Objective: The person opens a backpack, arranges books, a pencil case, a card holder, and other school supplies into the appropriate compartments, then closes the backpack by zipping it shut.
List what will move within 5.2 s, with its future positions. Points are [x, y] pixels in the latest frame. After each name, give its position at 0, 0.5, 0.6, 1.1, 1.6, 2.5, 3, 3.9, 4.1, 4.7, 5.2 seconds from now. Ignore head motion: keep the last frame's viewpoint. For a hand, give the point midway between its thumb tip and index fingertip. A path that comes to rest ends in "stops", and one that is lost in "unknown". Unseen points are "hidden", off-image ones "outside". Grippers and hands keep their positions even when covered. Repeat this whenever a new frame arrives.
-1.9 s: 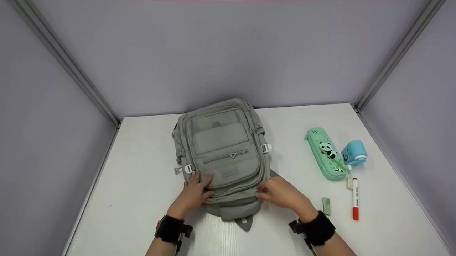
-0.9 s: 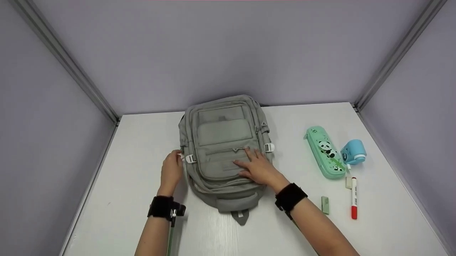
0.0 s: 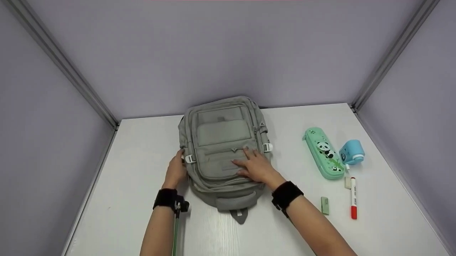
left hand: [182, 156] [183, 165] [182, 166] [184, 175] [187, 187] [201, 200] [218, 203] [218, 183] [220, 187] [212, 193] [211, 194]
right hand: [234, 167] [234, 167] [234, 167] [234, 167] [234, 167] [234, 167] [234, 167] [222, 195] [219, 193] [223, 195] [237, 194]

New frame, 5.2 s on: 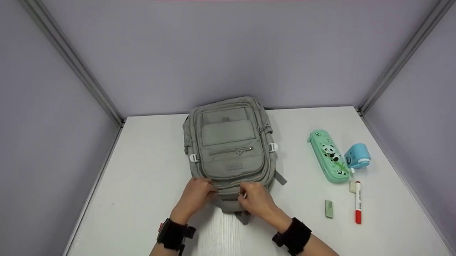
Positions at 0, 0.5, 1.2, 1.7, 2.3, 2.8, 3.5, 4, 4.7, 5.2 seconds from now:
left hand: [215, 195] [215, 196] [215, 195] [243, 192] [249, 193] [250, 195] [248, 196] [249, 197] [239, 191] [235, 191]
right hand: [241, 196] [259, 189] [271, 183] [263, 183] [261, 191] [270, 178] [272, 158] [273, 150] [274, 146] [263, 145]

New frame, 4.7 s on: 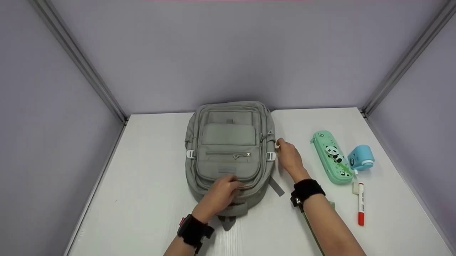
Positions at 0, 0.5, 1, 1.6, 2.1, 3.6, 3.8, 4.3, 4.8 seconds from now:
right hand: [277, 146] [266, 144] [264, 135] [267, 140] [269, 142] [272, 170] [272, 175] [268, 181] [260, 191]

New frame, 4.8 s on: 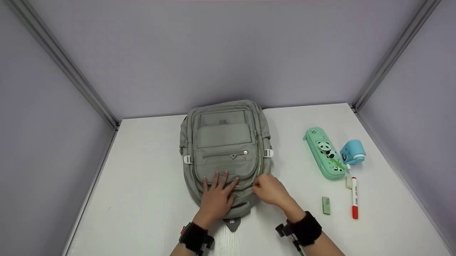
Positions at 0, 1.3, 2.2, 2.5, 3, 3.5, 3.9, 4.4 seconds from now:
left hand: [235, 187] [245, 186] [234, 188] [225, 188] [208, 189] [208, 194] [210, 194] [198, 188]
right hand: [255, 191] [247, 190] [251, 180] [252, 180] [256, 177] [253, 179] [230, 184] [232, 180]

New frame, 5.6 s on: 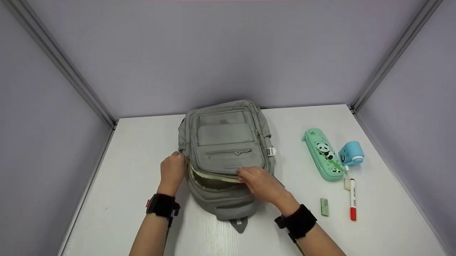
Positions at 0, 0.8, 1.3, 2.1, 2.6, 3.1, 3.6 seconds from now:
left hand: [181, 161] [180, 149] [186, 146] [212, 163] [209, 158] [199, 141] [187, 126]
right hand: [236, 178] [236, 179] [236, 175] [231, 157] [232, 155] [254, 140] [295, 145]

